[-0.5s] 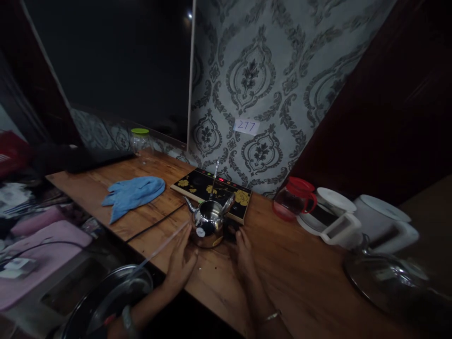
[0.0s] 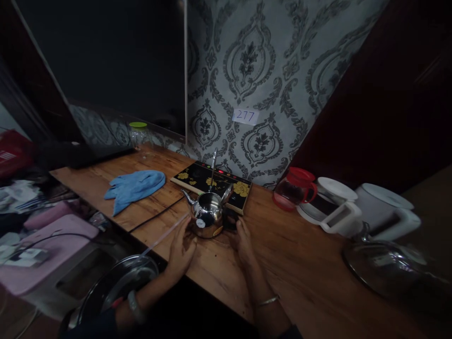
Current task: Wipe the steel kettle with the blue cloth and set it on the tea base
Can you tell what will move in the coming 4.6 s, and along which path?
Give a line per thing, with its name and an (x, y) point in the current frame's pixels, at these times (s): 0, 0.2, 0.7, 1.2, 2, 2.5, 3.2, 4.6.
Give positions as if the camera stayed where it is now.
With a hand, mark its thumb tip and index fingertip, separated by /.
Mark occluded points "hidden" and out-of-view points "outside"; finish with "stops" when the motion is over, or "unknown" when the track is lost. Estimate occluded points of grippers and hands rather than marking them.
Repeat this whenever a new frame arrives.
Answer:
right hand: (239, 220)/(232, 213) (239, 220)/(232, 214) (241, 220)/(233, 215) (240, 221)/(232, 214) (241, 220)/(232, 214) (238, 221)/(234, 214) (239, 221)/(233, 217) (247, 207)/(245, 217)

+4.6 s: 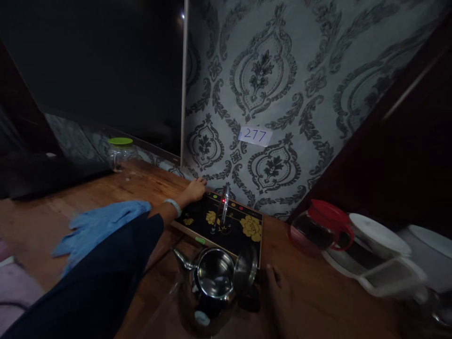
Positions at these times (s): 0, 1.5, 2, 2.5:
right hand: (267, 261)/(262, 274) (252, 295)/(243, 287) (251, 283)/(244, 285) (250, 283)/(241, 276)

